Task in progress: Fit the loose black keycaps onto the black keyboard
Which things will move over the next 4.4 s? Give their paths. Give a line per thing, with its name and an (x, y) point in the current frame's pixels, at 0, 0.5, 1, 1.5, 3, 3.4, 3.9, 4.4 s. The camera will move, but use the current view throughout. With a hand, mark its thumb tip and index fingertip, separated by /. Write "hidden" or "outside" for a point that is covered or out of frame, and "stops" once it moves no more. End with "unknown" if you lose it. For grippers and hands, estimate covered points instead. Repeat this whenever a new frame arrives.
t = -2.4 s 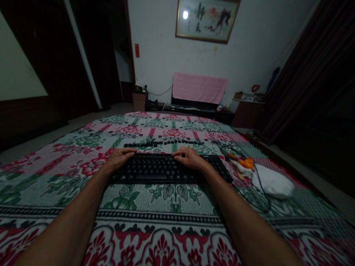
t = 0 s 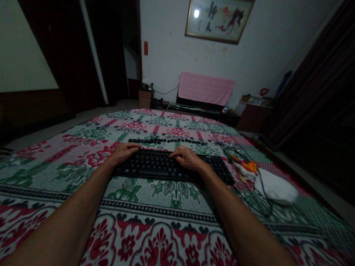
black keycap: hidden hidden hidden hidden (161, 140) (160, 141) (169, 143) (161, 147)
right hand: (177, 157)/(170, 157) (180, 157)/(173, 157) (180, 158)/(173, 158) (182, 156)/(176, 155) (165, 145)/(159, 141) (161, 144)/(161, 144) (171, 145)/(169, 145) (163, 148)/(162, 148)

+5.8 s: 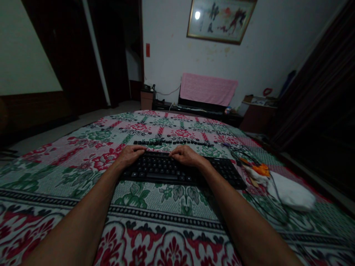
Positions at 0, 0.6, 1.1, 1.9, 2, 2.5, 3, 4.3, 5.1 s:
left hand: (144, 151)/(146, 149) (144, 151)/(146, 149) (144, 151)/(147, 149) (144, 151)/(147, 149) (144, 151)/(147, 149) (144, 151)/(146, 150) (143, 150)/(145, 148) (140, 156)/(142, 150) (161, 143)/(162, 142)
right hand: (175, 156)/(169, 157) (175, 161)/(171, 159) (175, 160)/(172, 158) (173, 158)/(171, 159) (173, 158)/(172, 159) (174, 159)/(172, 160) (191, 156)/(185, 153) (191, 161)/(189, 162) (188, 154)/(185, 156)

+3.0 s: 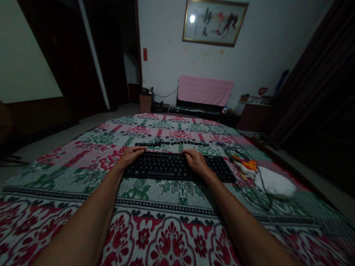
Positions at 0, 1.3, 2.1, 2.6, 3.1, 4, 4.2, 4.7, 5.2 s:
black keycap: hidden hidden (159, 142) (160, 142) (165, 150) (164, 155) (164, 155) stops
left hand: (143, 151)/(145, 149) (141, 156)/(143, 151) (160, 144)/(161, 143) (160, 145)/(162, 144) (165, 151)/(166, 149) (162, 156)/(166, 155) (163, 157)/(165, 155) (164, 158)/(167, 157) (165, 157)/(166, 158)
right hand: (187, 154)/(181, 153) (187, 159)/(185, 160) (185, 153)/(182, 155) stops

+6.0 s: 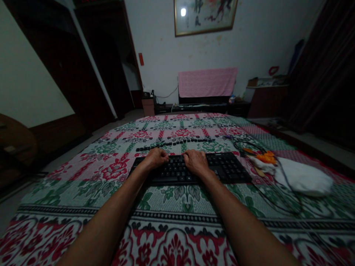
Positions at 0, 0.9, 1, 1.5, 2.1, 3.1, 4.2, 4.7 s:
black keycap: hidden hidden hidden (158, 145) (158, 148) (158, 150) stops
left hand: (167, 160)/(167, 161) (156, 148)/(157, 143) (156, 148)/(158, 144) (158, 148)/(160, 146) (159, 147)/(159, 149) (157, 149)/(160, 149) (159, 151)/(161, 149) (159, 154)/(161, 151)

